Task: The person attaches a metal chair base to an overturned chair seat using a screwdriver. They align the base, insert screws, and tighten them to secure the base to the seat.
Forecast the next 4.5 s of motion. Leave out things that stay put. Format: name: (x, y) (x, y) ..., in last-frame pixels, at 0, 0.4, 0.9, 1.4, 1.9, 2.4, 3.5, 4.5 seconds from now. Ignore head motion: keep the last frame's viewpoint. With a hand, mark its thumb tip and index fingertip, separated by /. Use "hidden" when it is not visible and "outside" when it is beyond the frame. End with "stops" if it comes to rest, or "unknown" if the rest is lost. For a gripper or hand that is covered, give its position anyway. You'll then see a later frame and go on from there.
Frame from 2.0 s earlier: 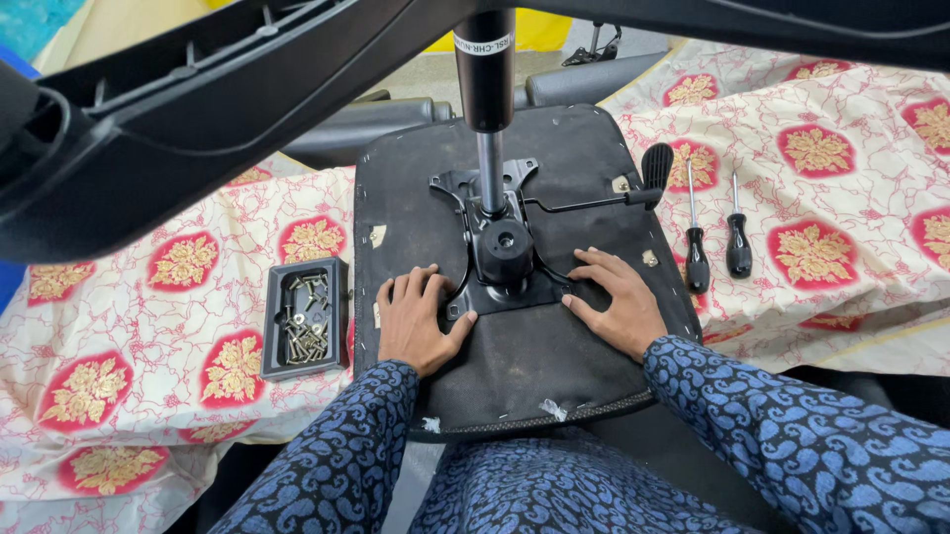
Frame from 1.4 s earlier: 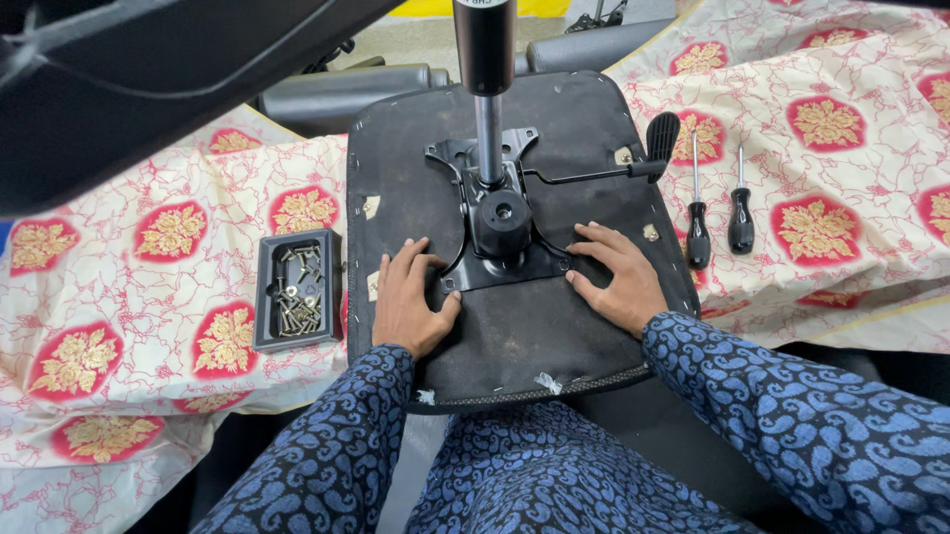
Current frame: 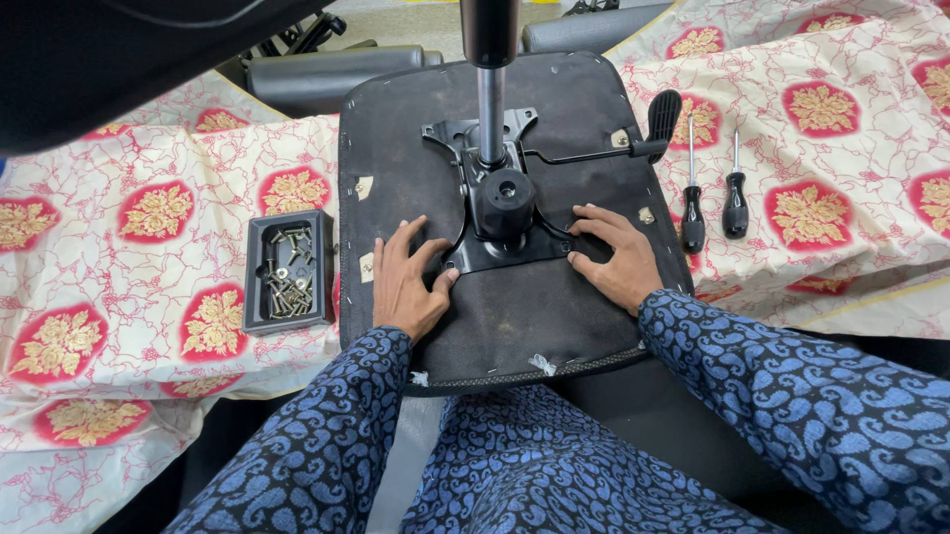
left hand: (453, 275)/(446, 245) (455, 275)/(448, 246) (456, 275)/(451, 247) (456, 274)/(451, 247) (454, 272)/(450, 247) (454, 270)/(448, 244) (463, 270)/(446, 242) (473, 271)/(449, 243)

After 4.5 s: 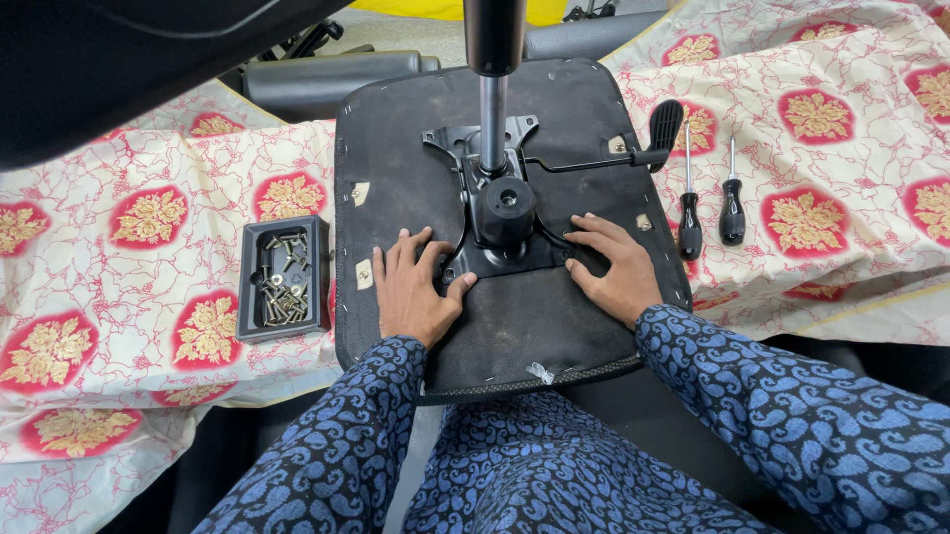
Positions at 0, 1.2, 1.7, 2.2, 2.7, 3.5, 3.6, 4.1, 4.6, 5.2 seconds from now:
left hand: (473, 278)/(448, 250) (473, 278)/(449, 251) (479, 281)/(450, 248) (479, 282)/(450, 249) (480, 282)/(450, 249) (333, 251)/(319, 241) (309, 255)/(295, 241) (280, 274)/(272, 263) (272, 281)/(264, 269) (262, 244)/(255, 235)
right hand: (573, 264)/(570, 239) (570, 266)/(570, 239) (571, 266)/(570, 239) (575, 266)/(576, 245) (577, 265)/(577, 251) (578, 259)/(582, 253) stops

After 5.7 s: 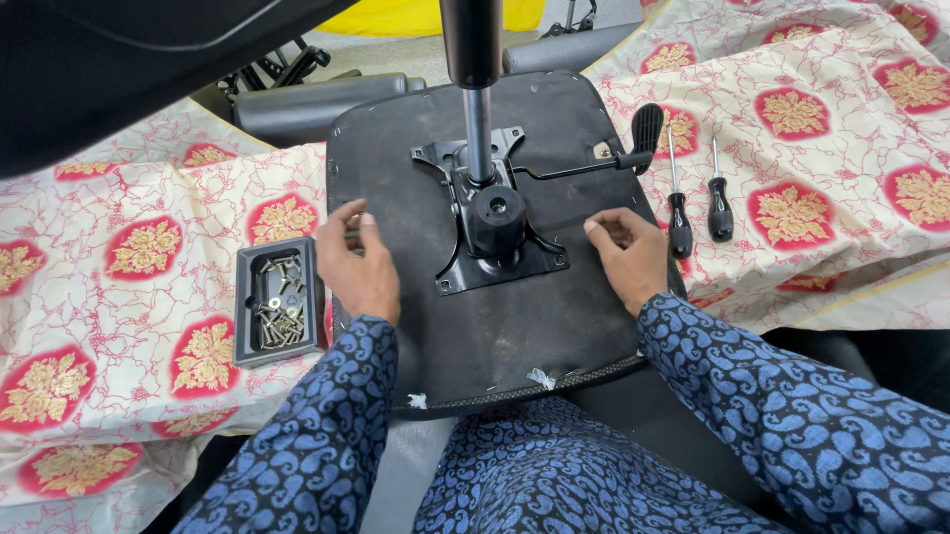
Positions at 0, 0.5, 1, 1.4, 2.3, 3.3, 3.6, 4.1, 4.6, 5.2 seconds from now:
small metal screw: hidden (462, 218) (520, 219) (528, 219) (589, 229) (565, 255) stops
left hand: (365, 218)/(358, 204) (466, 229)/(453, 200) (513, 228)/(507, 183) (524, 222)/(521, 180) (494, 292)/(447, 244) (490, 285)/(449, 243) stops
right hand: (586, 225)/(587, 223) (540, 200)/(532, 194) (532, 208)/(524, 195) (542, 214)/(532, 206) (595, 231)/(592, 217) (567, 254)/(564, 240) (563, 254)/(562, 242) (559, 259)/(564, 246) (591, 226)/(601, 226) (714, 217)/(749, 220)

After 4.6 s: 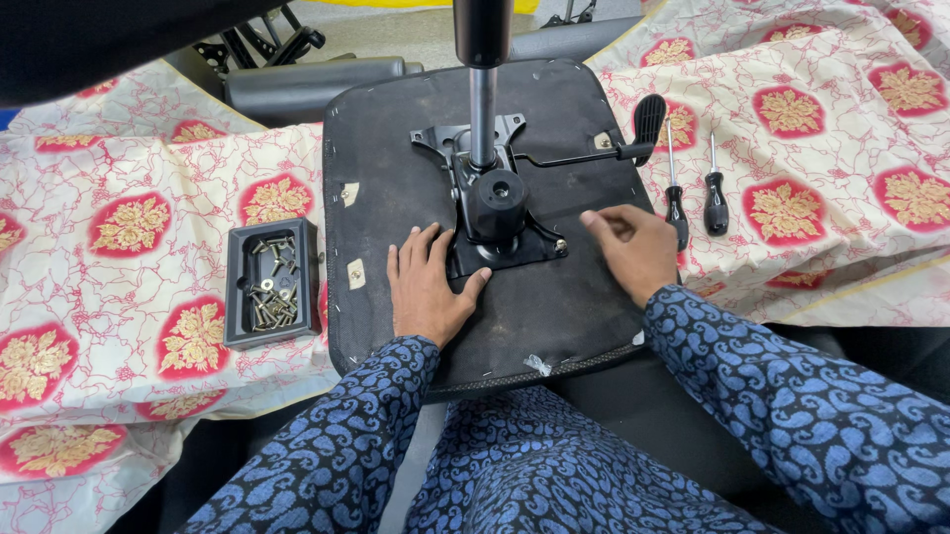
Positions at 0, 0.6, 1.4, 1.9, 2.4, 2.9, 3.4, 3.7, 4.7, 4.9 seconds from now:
black-handled screwdriver: (714, 188) (712, 188) (758, 134) (679, 173) (636, 180) (637, 179) (635, 175) (619, 173) (606, 180) (604, 178)
left hand: (487, 274)/(446, 231) (483, 276)/(443, 233) (479, 271)/(448, 248) (544, 263)/(528, 229) (560, 250)/(543, 223) (563, 250)/(552, 234) stops
right hand: (588, 219)/(598, 219) (706, 215)/(740, 219) (831, 143)/(793, 155) (718, 129)/(735, 115) (618, 163)/(661, 103) (619, 167)/(664, 105) (620, 155)/(671, 97) (606, 155)/(652, 99) (582, 176)/(622, 114) (603, 170)/(626, 99)

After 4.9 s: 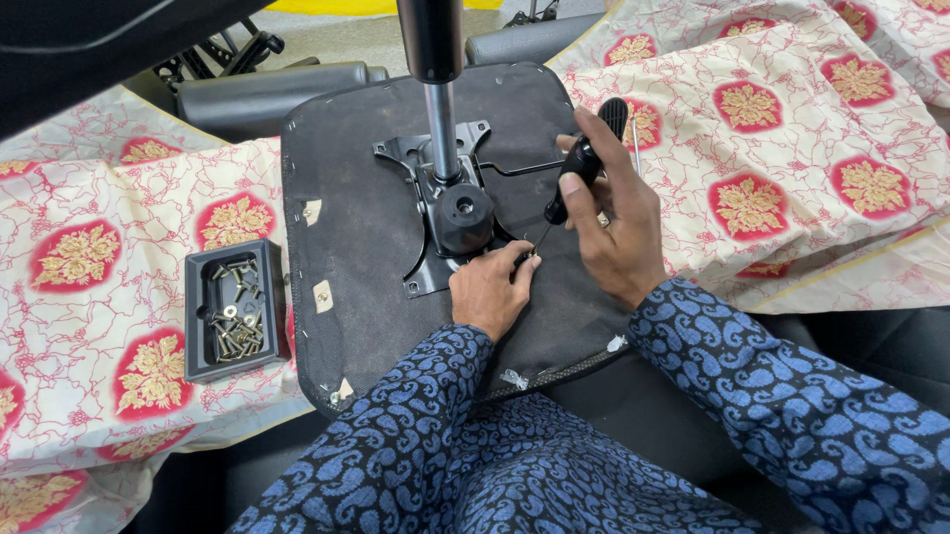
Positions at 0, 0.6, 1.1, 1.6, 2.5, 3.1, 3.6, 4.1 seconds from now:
black-handled screwdriver: (566, 194) (561, 193) (560, 191) (556, 192) stops
right hand: (567, 183)/(585, 111) (557, 167)/(567, 122) (545, 161)/(558, 121) (544, 167)/(555, 132) (550, 160)/(546, 107) (562, 166)/(564, 110) (557, 165)/(554, 113) (529, 162)/(547, 119)

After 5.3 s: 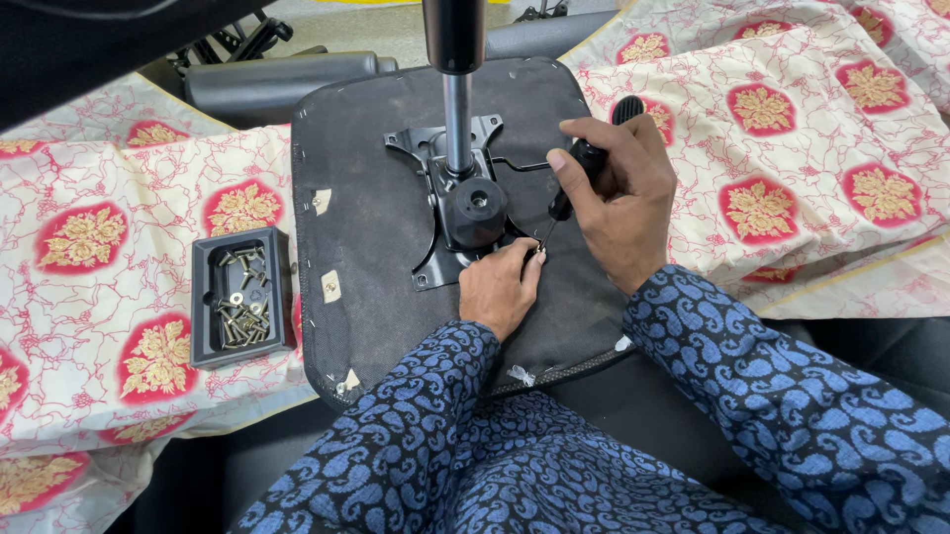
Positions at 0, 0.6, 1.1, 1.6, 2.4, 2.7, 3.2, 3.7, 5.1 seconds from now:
right hand: (556, 157)/(569, 124) (550, 152)/(557, 118) (565, 152)/(567, 103) (588, 151)/(573, 101) (570, 150)/(575, 105) (558, 151)/(562, 118) (558, 149)/(572, 119) (563, 150)/(570, 113) (582, 159)/(590, 97)

